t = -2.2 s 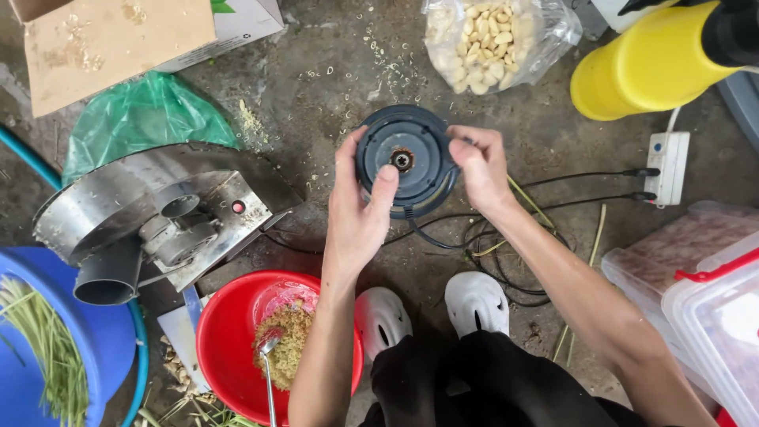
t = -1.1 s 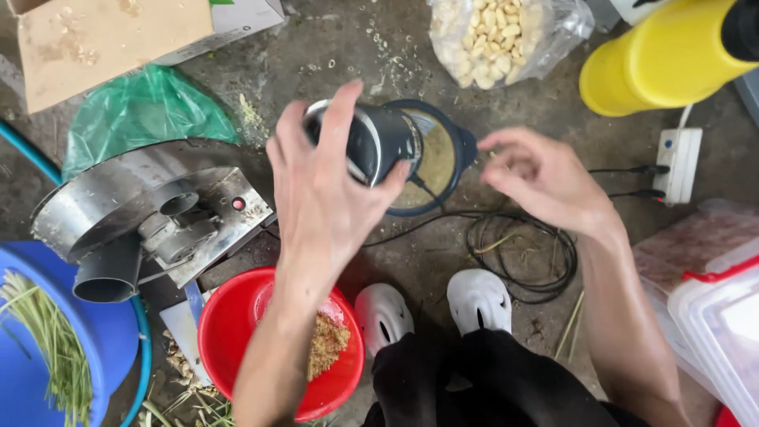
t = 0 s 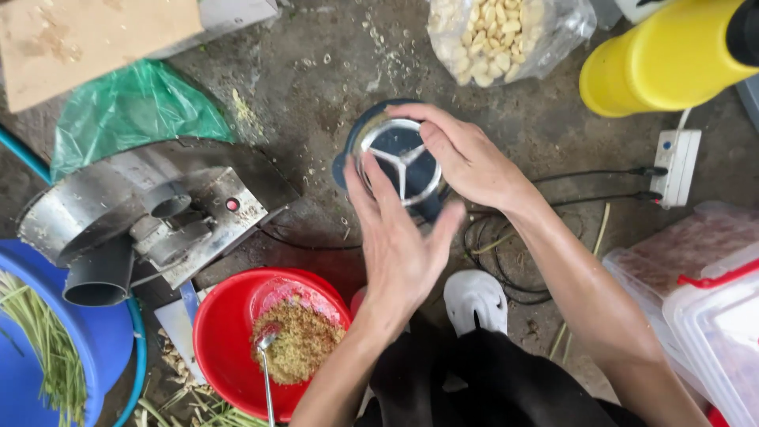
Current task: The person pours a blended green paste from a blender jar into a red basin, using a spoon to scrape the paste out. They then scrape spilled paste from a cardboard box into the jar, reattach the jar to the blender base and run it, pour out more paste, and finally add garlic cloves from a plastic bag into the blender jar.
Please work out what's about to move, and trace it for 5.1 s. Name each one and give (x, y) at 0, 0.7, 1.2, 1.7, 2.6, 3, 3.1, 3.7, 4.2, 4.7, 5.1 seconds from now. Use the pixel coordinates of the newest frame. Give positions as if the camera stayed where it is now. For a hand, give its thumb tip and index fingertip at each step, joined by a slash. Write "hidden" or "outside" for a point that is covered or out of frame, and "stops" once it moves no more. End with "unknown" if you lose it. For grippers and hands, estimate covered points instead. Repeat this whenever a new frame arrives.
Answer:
dark blue blender motor unit: (401, 166) (402, 174) (400, 188) (403, 184) (410, 180) (401, 181) (392, 177) (396, 177) (393, 184) (400, 180) (400, 179)
left hand: (447, 205)/(350, 156) (414, 195)/(383, 138) (361, 163)/(378, 142) (373, 156)/(396, 139) (411, 156)/(403, 132) (400, 155)/(391, 134) (392, 152)/(382, 132) (401, 163)/(390, 138) (401, 158)/(391, 134) stops
right hand: (421, 124)/(392, 117) (429, 132)/(403, 122) (425, 163)/(406, 148) (422, 160)/(414, 134) (492, 110)/(422, 128) (499, 92)/(455, 113) (472, 89)/(449, 90) (360, 77)/(376, 62) (411, 155)/(392, 117) (421, 157)/(394, 128) (421, 165)/(394, 133)

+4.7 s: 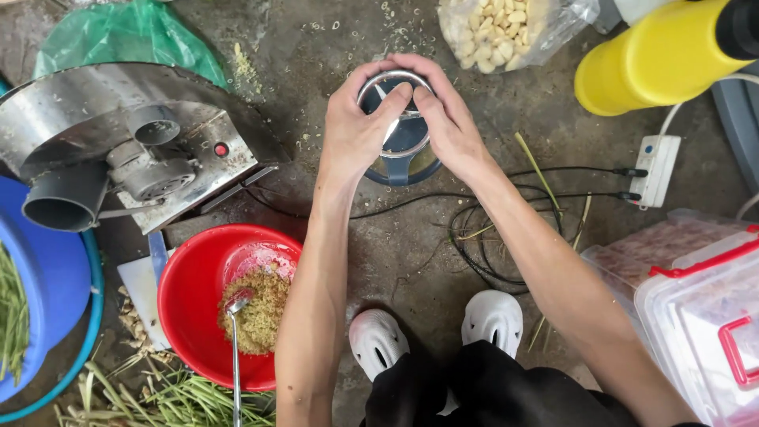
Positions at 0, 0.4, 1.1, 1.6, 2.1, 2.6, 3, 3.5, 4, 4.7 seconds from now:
right hand: (419, 96)/(396, 61) (419, 105)/(395, 68) (421, 98)/(397, 69) (419, 105)/(396, 75) (412, 108)/(392, 75) (407, 99)/(388, 74) (411, 103)/(393, 73) (416, 95)/(396, 74) stops

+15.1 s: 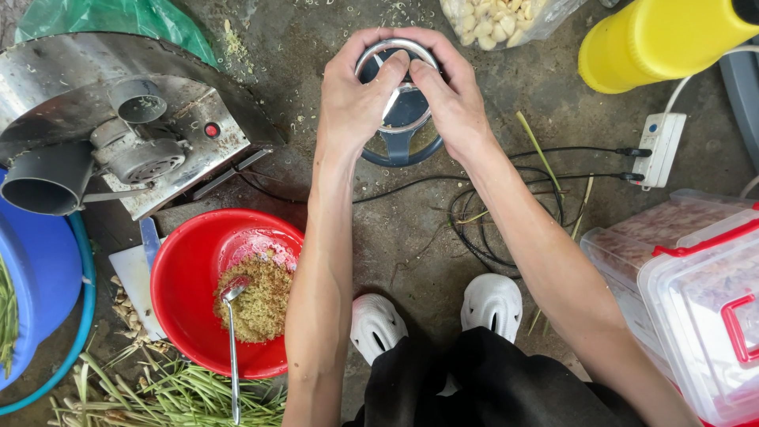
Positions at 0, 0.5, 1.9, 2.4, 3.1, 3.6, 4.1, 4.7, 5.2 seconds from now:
dark blue blender motor unit: (397, 91) (401, 87) (545, 251) (500, 245) stops
clear lid with blue rim: (401, 140) (401, 140) (401, 140) (399, 94) (390, 92) (388, 99) (421, 241) (404, 241) (404, 241)
glass blender jar: hidden hidden (395, 96) (395, 96) (395, 96) (395, 96) (395, 96) (396, 97) (392, 113)
blender blade with white shaft: hidden hidden hidden hidden hidden hidden (393, 103) (393, 103) (407, 111)
left hand: (400, 58)/(397, 35) (389, 111)/(341, 61) (527, 233)/(516, 205) (397, 98)/(397, 88) (384, 97)/(382, 89) (365, 89)/(330, 51) (394, 232)/(368, 179) (413, 288)/(442, 290) (403, 118)/(389, 89)
right hand: (414, 65)/(397, 36) (424, 77)/(414, 29) (530, 200)/(543, 182) (478, 95)/(480, 85) (475, 64)/(458, 79) (424, 96)/(457, 63) (464, 86)/(482, 61) (438, 120)/(434, 88) (442, 134)/(447, 68)

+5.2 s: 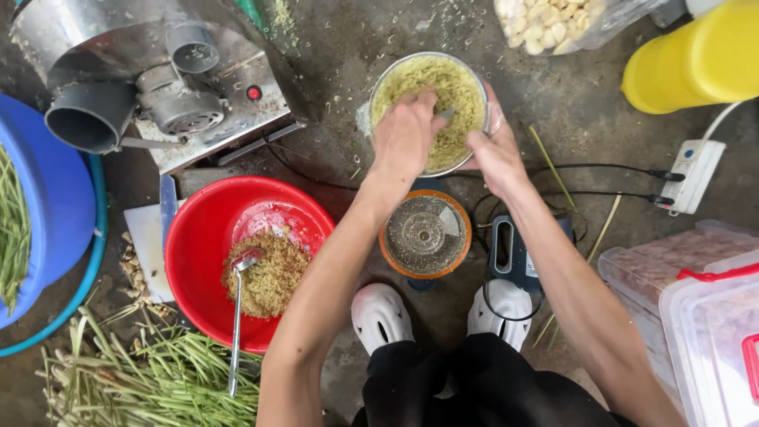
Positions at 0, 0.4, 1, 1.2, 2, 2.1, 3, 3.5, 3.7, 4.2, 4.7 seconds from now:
glass blender jar: (428, 114) (437, 110) (319, 153) (303, 167) (271, 205) (269, 211) (240, 234) (221, 232) (222, 236) (208, 237) (217, 257)
blender blade with white shaft: (439, 114) (408, 112) (249, 275) (260, 286) (398, 254) (394, 259) stops
long metal spoon: (236, 320) (236, 320) (236, 320) (236, 320) (236, 320) (236, 320) (255, 299) (251, 307) (216, 260) (266, 283) (249, 288)
left hand: (439, 120)/(428, 90) (394, 135)/(391, 129) (243, 305)/(239, 306) (252, 316)/(251, 316) (397, 286)/(380, 274) (339, 302)/(314, 297) (264, 304)/(241, 293) (273, 358)/(247, 326) (255, 323)/(221, 286) (283, 340)/(262, 297) (282, 344)/(251, 298)
right hand: (471, 141)/(485, 77) (473, 142)/(487, 81) (391, 161)/(381, 95) (373, 169)/(355, 106) (340, 196)/(305, 136) (335, 199)/(295, 137) (290, 209)/(267, 159) (283, 231)/(254, 188) (273, 216)/(249, 172) (280, 234)/(242, 199) (268, 221)/(250, 176)

